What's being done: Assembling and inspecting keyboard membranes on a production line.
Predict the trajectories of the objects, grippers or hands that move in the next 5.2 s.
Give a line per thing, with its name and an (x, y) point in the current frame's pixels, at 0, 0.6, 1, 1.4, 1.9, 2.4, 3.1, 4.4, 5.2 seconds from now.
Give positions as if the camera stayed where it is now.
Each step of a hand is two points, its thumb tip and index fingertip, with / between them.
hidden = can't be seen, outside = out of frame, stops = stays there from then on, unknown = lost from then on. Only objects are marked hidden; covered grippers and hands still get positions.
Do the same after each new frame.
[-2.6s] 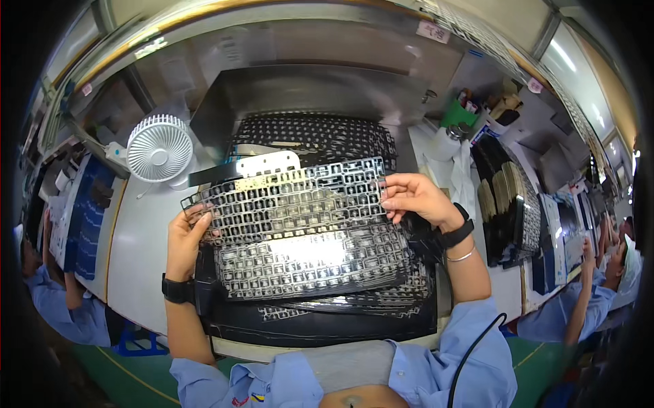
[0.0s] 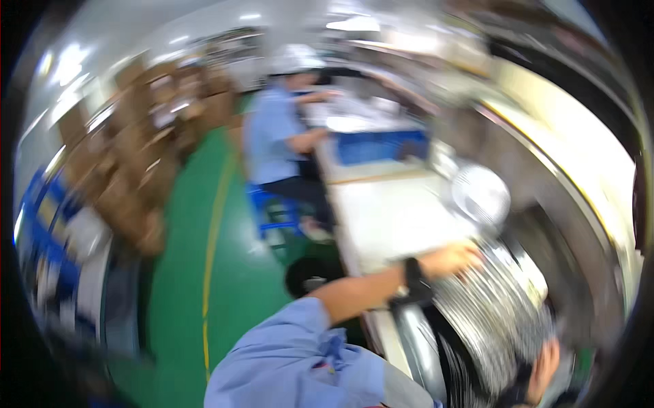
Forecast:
black perforated keyboard membrane: (508, 301) (528, 305) (527, 299) (525, 294) (537, 301) (549, 276) stops
black perforated keyboard membrane: (475, 331) (475, 331) (475, 331) (475, 331) (475, 331) (483, 333) (508, 305) (519, 301) (528, 302)
left hand: (476, 263)/(481, 263) (483, 264)/(484, 274) (485, 264)/(492, 264) (482, 263)/(486, 261) (479, 254)/(482, 240) (456, 297)/(470, 279) (473, 266)/(476, 266) (479, 254)/(483, 261) (478, 264)/(484, 257)
right hand: (541, 352)/(546, 343) (545, 361)/(547, 356) (546, 363)/(546, 364) (553, 358)/(556, 349) (549, 354)/(550, 348) (498, 370)/(512, 352) (534, 351)/(537, 348) (544, 359)/(545, 352) (540, 354)/(551, 350)

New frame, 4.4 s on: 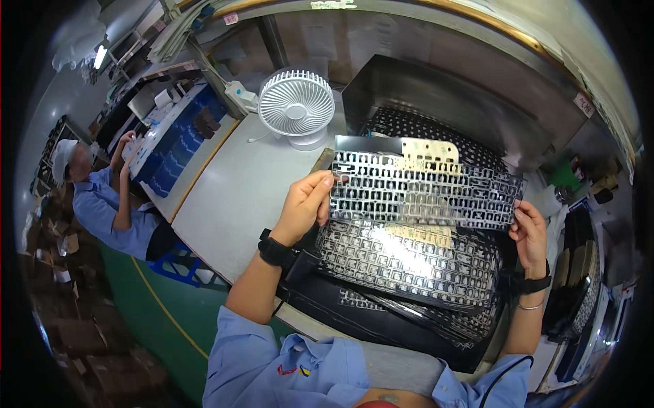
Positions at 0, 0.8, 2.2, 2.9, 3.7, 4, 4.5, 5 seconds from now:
black perforated keyboard membrane: (427, 194) (441, 190) (440, 180) (451, 142) stops
black perforated keyboard membrane: (407, 263) (407, 263) (407, 263) (414, 247) (408, 201) (407, 199) (432, 182) (427, 197)
left hand: (328, 179)/(343, 178) (340, 187)/(341, 170) (330, 183)/(331, 162) (348, 208)/(339, 197) (323, 183)/(328, 176) (321, 183)/(321, 180) (330, 186)/(346, 194) (335, 186)/(336, 170)
right hand: (518, 211)/(514, 202) (509, 214)/(521, 201) (515, 204)/(513, 192) (479, 244)/(484, 235) (490, 235)/(487, 212) (492, 230)/(489, 208) (519, 208)/(518, 201) (519, 214)/(514, 209)

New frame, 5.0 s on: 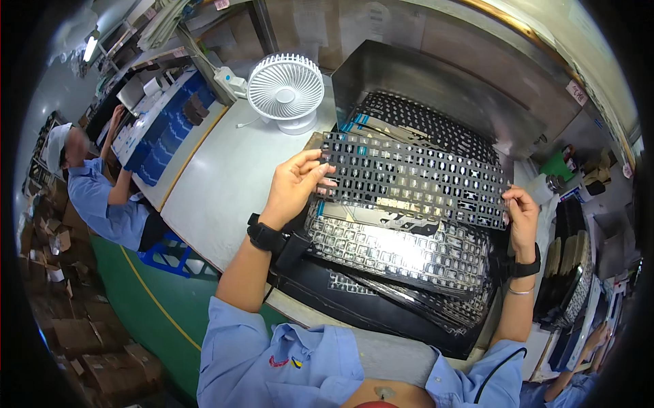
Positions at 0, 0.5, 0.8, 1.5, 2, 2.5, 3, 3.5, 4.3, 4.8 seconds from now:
black perforated keyboard membrane: (417, 182) (420, 158) (431, 126) stops
black perforated keyboard membrane: (396, 255) (396, 255) (396, 255) (401, 228) (405, 198) (398, 187) (409, 181) (419, 155) (417, 179) (414, 170)
left hand: (324, 169)/(325, 153) (308, 154)/(304, 134) (344, 235)/(344, 190) (329, 179)/(327, 177) (319, 176)/(326, 166) (312, 164)/(315, 158) (309, 159)/(322, 160) (329, 162)/(344, 163) (325, 169)/(328, 149) (317, 162)/(324, 151)
right hand: (509, 199)/(505, 195) (512, 181)/(508, 170) (481, 218)/(483, 187) (482, 218)/(479, 212) (497, 205)/(496, 197) (482, 218)/(477, 200) (502, 200)/(497, 189) (517, 198)/(518, 192) (506, 195)/(505, 192) (518, 190)/(509, 177)

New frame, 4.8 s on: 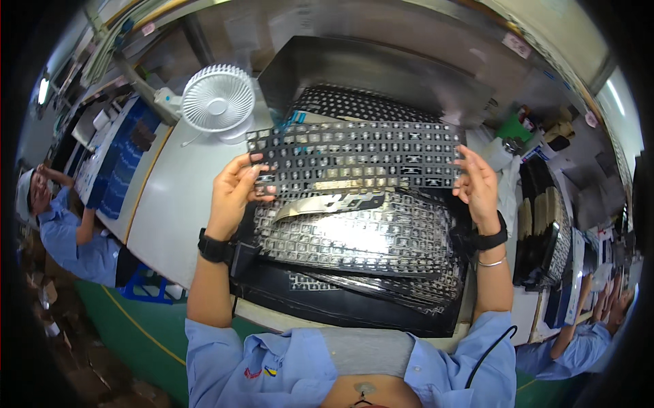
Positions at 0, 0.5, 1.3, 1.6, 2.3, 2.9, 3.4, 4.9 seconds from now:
black perforated keyboard membrane: (356, 158) (371, 116) stops
black perforated keyboard membrane: (349, 238) (349, 238) (348, 227) (350, 208) (343, 192) (351, 195) (349, 191) (475, 161)
left hand: (254, 168)/(260, 156) (260, 181)/(259, 160) (280, 203)/(271, 181) (257, 176)/(256, 166) (268, 193)/(273, 174) (276, 189)/(283, 172) (261, 188)/(265, 172) (238, 160)/(248, 152)
right hand: (470, 158)/(459, 147) (466, 145)/(461, 135) (425, 202)/(425, 193) (436, 186)/(436, 180) (434, 177)/(434, 173) (442, 180)/(444, 177) (435, 181)/(435, 165) (584, 206)/(587, 181)

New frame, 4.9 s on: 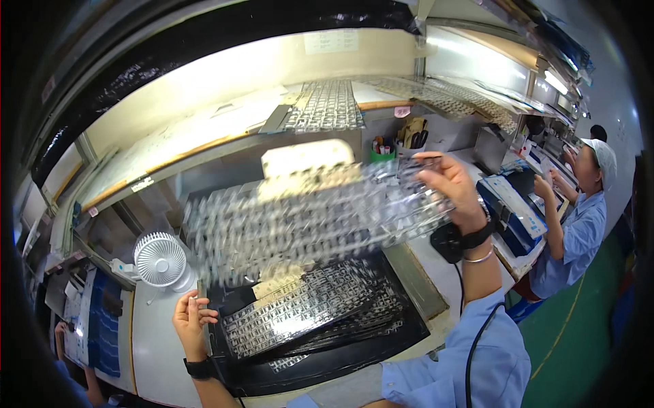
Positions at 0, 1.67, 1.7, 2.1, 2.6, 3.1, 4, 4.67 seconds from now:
black perforated keyboard membrane: (265, 229) (265, 229) (265, 229) (265, 229) (262, 226) (253, 256) (261, 232) (270, 225)
black perforated keyboard membrane: (322, 219) (351, 104) (357, 102) (322, 105) (322, 105) (322, 105) hidden hidden
left hand: (190, 299)/(194, 292) (216, 292)/(220, 285) (217, 292)/(221, 284) (215, 303)/(215, 295) (216, 307)/(216, 297) (181, 307)/(197, 288) (212, 306)/(196, 289) outside
right hand: (423, 175)/(414, 158) (388, 129)/(381, 106) (388, 129)/(381, 106) (298, 240)/(286, 224) (290, 229)/(278, 227) (283, 221)/(280, 225) (297, 245)/(276, 229) (446, 341)/(432, 345)

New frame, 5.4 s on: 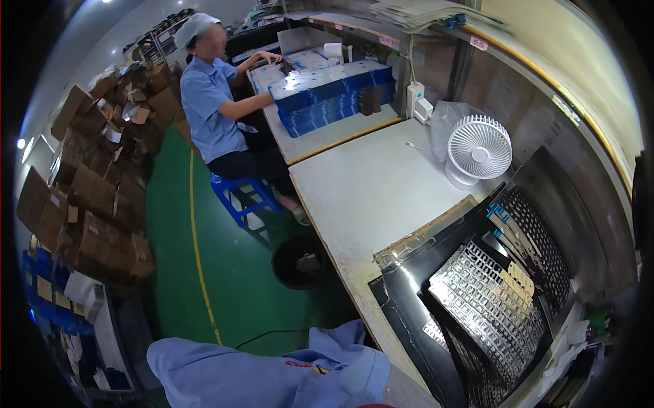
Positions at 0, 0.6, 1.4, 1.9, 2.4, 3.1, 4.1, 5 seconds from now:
black perforated keyboard membrane: (536, 237) (536, 237) (536, 237) (536, 237) (536, 237) (536, 237) (532, 238) (550, 217)
left hand: (301, 329)/(306, 322) (319, 333)/(322, 325) (347, 337)/(350, 332) (339, 335)/(343, 330) (317, 342)/(321, 338) (478, 256)/(490, 213) (496, 248)/(504, 219) (476, 220)/(478, 187)
right hand: outside outside outside outside outside (541, 372)/(546, 358) (529, 273)/(535, 252) (580, 236)/(580, 230)

